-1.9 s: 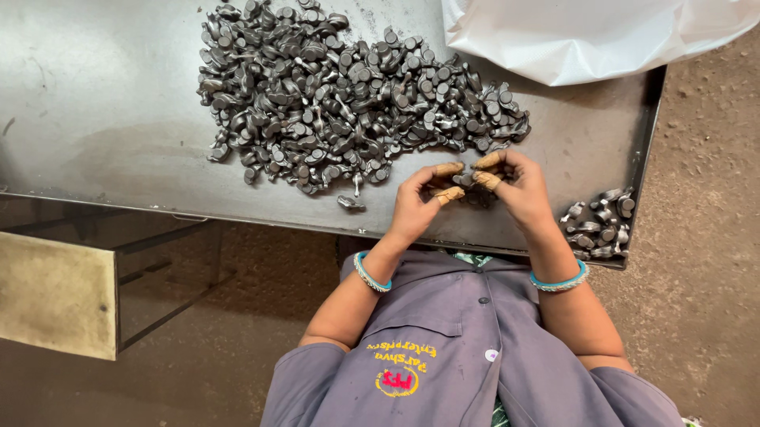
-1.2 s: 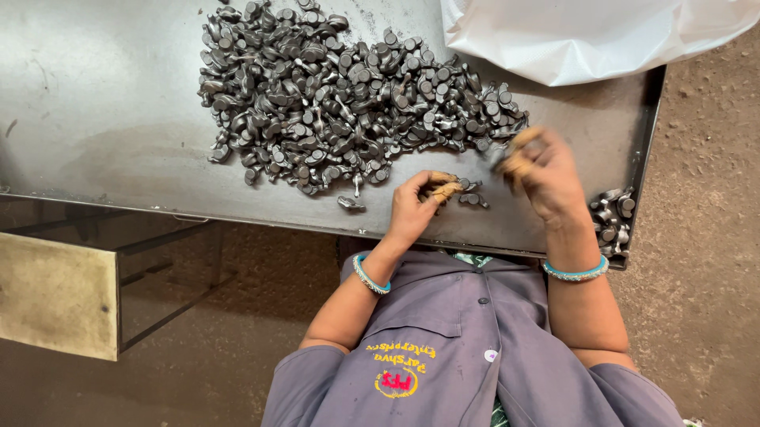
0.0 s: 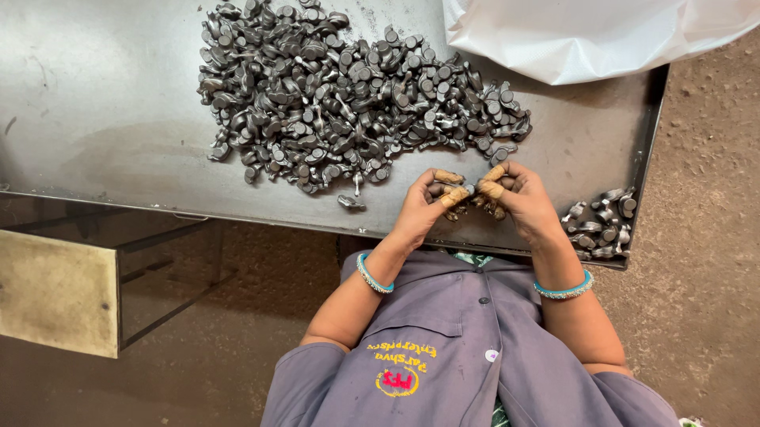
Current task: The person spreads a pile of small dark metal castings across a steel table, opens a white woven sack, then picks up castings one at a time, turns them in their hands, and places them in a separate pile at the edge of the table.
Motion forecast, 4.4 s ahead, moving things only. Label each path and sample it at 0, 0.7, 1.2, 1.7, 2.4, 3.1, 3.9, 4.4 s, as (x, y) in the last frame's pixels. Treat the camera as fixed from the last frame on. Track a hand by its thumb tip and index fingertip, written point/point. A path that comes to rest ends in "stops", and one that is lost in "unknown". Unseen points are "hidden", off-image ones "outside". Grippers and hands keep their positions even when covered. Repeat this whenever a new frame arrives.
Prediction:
small dark metal casting: (476, 195) (477, 193) (479, 185) (483, 190) (518, 202) hidden hidden hidden
small dark metal casting: hidden hidden hidden hidden hidden (504, 156) (517, 187) (502, 191)
left hand: (458, 193)/(458, 179) (461, 201)/(449, 169) (466, 197)/(462, 185) (465, 198)/(462, 188) (480, 184)/(474, 165) (441, 157)/(442, 115) (462, 209)/(466, 177) (454, 209)/(459, 181)
right hand: (487, 184)/(489, 180) (473, 198)/(476, 184) (496, 188)/(501, 171) (497, 192)/(492, 178) (523, 201)/(528, 190) (484, 165)/(505, 140) (528, 192)/(515, 179) (509, 195)/(502, 176)

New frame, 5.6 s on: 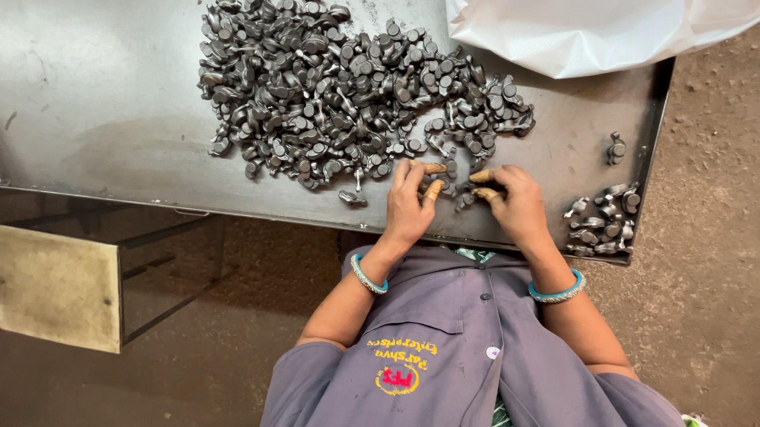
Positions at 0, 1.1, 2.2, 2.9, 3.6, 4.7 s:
small dark metal casting: (467, 192) (478, 191) (611, 137) stops
small dark metal casting: hidden hidden hidden hidden (500, 180) (476, 197)
left hand: (431, 188)/(429, 167) (462, 195)/(465, 185) (443, 204)/(441, 163) (443, 205)/(440, 164) (455, 202)/(449, 164) (465, 188)/(466, 182)
right hand: (479, 191)/(477, 174) (491, 201)/(489, 181) (492, 197)/(500, 178) (492, 202)/(493, 177) (503, 187)/(516, 166) (492, 198)/(493, 194)

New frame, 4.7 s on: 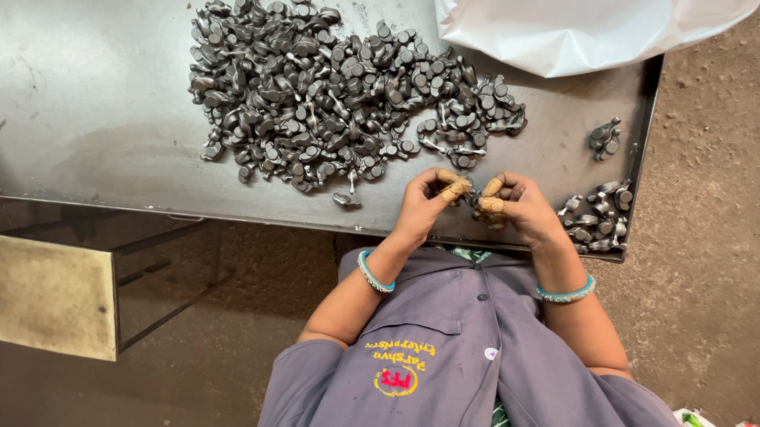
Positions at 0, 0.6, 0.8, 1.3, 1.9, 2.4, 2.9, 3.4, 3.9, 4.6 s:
small dark metal casting: hidden (470, 183) (472, 185) (477, 179) (483, 193) (481, 190) hidden hidden hidden hidden
small dark metal casting: hidden hidden hidden hidden hidden hidden (466, 160) (497, 164) (483, 172) (486, 179)
left hand: (459, 187)/(460, 181) (433, 174)/(435, 166) (437, 174)/(439, 165) (420, 173)/(419, 157) (468, 189)/(472, 172) (465, 190)/(467, 177) (450, 197)/(428, 134) (456, 188)/(445, 145) (468, 183)/(465, 167) (457, 180)/(457, 173)
right hand: (487, 196)/(488, 192) (494, 184)/(481, 169) (495, 187)/(485, 167) (482, 187)/(486, 171) (497, 188)/(486, 180) (498, 187)/(487, 186) (470, 164)/(460, 146) (509, 164)/(522, 149) (499, 173)/(493, 158) (497, 176)/(492, 169)

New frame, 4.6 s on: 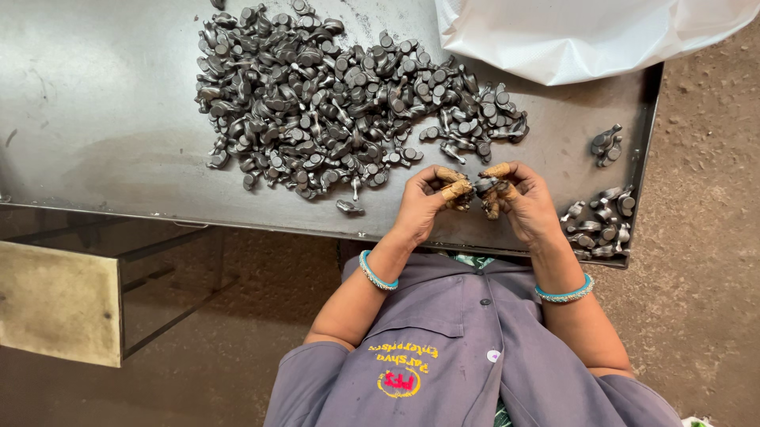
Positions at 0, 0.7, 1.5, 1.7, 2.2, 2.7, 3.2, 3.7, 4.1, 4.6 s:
small dark metal casting: (487, 186) (591, 163) stops
small dark metal casting: hidden (458, 191) (485, 190) (487, 189) hidden hidden hidden hidden hidden hidden
small dark metal casting: hidden hidden (452, 160) (453, 162) (471, 171) (489, 179) (487, 189) (564, 62) hidden hidden
small dark metal casting: hidden hidden hidden hidden hidden hidden hidden (458, 181) (455, 181) (479, 183)
left hand: (458, 186)/(458, 180) (434, 175)/(445, 151) (435, 182)/(449, 164) (447, 190)/(458, 177) (431, 161)/(450, 120) (445, 179)/(461, 152) (463, 198)/(467, 184) (444, 190)/(442, 159) (435, 188)/(435, 158) (459, 194)/(459, 181)
right hand: (498, 183)/(493, 176) (506, 179)/(520, 161) (498, 196)/(494, 181) (495, 188)/(496, 168) (452, 173)/(449, 162) (504, 182)/(499, 165) (502, 187)/(495, 178) (506, 170)/(515, 145) (457, 190)/(456, 177) (499, 181)/(492, 169)

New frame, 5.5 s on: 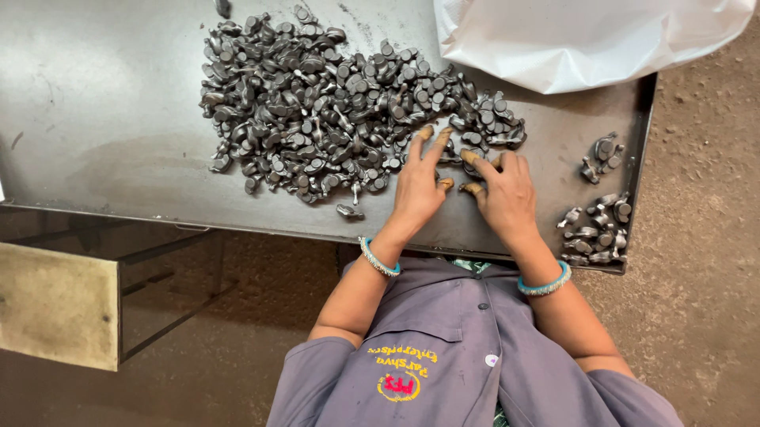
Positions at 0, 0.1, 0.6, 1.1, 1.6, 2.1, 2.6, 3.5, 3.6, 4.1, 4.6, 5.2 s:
small dark metal casting: (473, 170) (476, 180) (499, 187) (502, 191) hidden hidden hidden hidden hidden hidden hidden hidden
small dark metal casting: hidden hidden (478, 154) (478, 154) (487, 176) (496, 181) (499, 166) hidden hidden hidden hidden hidden
small dark metal casting: hidden hidden (455, 175) (455, 180) (455, 180) (455, 181) (453, 174) (485, 187) (487, 188) hidden hidden hidden
small dark metal casting: hidden hidden hidden hidden hidden hidden hidden hidden hidden (460, 188) (460, 188) (480, 187)
bunch of dark metal castings: hidden hidden hidden hidden hidden hidden hidden hidden (306, 183) (306, 183) (306, 182) (324, 186)
left hand: (448, 183)/(445, 133) (446, 182)/(448, 133) (444, 191)/(457, 155) (447, 197)/(454, 165) (447, 197)/(451, 166) (450, 199)/(451, 167) (449, 200)/(444, 163) (468, 205)/(461, 180) (470, 204)/(462, 181) (432, 209)/(413, 185) (336, 224)/(272, 161) (342, 210)/(278, 155)
right hand: (472, 190)/(472, 160) (472, 194)/(473, 171) (514, 181)/(500, 176) (509, 178)/(501, 171) (487, 184)/(483, 162) (503, 187)/(506, 170) (510, 174)/(510, 152) (500, 196)/(512, 169) (502, 195)/(512, 171) (482, 191)/(491, 188) (456, 197)/(457, 175) (489, 196)/(486, 170)

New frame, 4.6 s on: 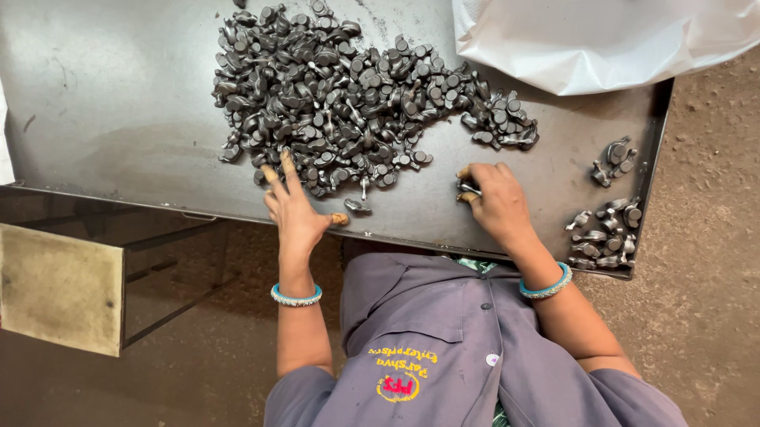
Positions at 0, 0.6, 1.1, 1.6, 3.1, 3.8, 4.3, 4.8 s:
small dark metal casting: (469, 187) (489, 187) hidden hidden hidden hidden hidden hidden
bunch of dark metal castings: (315, 176) (332, 180) (375, 181) (428, 177) (461, 165) stops
small dark metal casting: hidden hidden hidden hidden (489, 204) (522, 201) (612, 23) hidden
small dark metal casting: hidden hidden hidden hidden (439, 191) (453, 204) (454, 206) (488, 197)
left hand: (342, 219)/(281, 153) (349, 206)/(288, 148) (376, 201)/(324, 150) (429, 197)/(382, 149) (452, 203)/(439, 181) (468, 207)/(460, 194) (461, 209)/(455, 196) (470, 211)/(469, 185)
right hand: (464, 197)/(467, 174) (497, 197)/(496, 171) (477, 156)/(481, 122) (486, 182)/(491, 173) (494, 217)/(501, 196) (536, 198)/(525, 189) (518, 183)/(536, 157) (508, 197)/(514, 188)

